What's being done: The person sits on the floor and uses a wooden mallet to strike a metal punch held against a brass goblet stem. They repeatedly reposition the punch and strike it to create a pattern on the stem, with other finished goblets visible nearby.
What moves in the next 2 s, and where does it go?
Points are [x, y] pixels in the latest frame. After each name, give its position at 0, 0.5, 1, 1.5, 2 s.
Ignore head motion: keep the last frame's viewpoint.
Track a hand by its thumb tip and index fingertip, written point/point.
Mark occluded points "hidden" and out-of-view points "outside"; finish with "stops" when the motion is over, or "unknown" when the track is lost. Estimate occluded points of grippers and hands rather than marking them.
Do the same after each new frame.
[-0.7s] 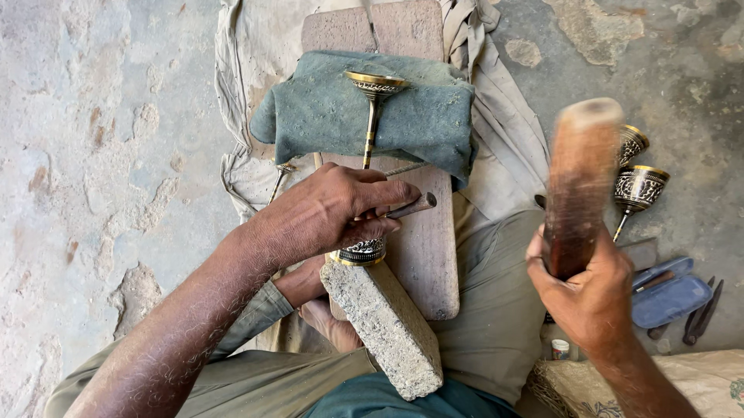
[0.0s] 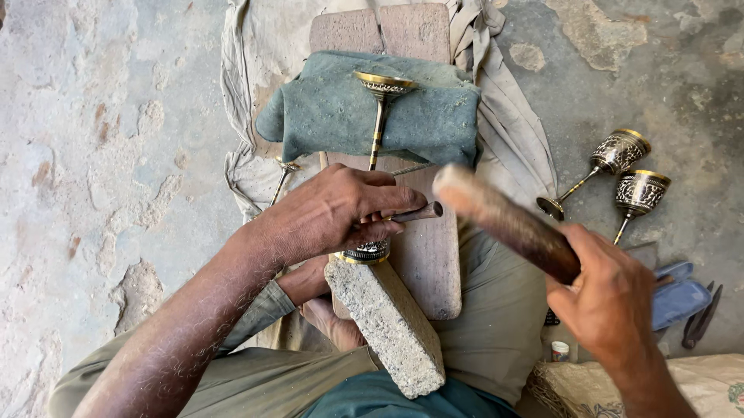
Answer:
wooden mallet: [511, 225] [594, 224] [660, 217] [665, 202] [529, 256]
metal punch: [410, 215] [379, 224] [368, 216] [386, 224] [318, 218]
left hand: [406, 236]/[427, 200] [370, 247]/[381, 217] [366, 245]/[368, 210] [381, 249]/[391, 215] [336, 227]/[324, 196]
right hand: [543, 264]/[555, 231] [489, 270]/[503, 267] [524, 265]/[540, 258] [551, 261]/[566, 264] [497, 265]/[510, 260]

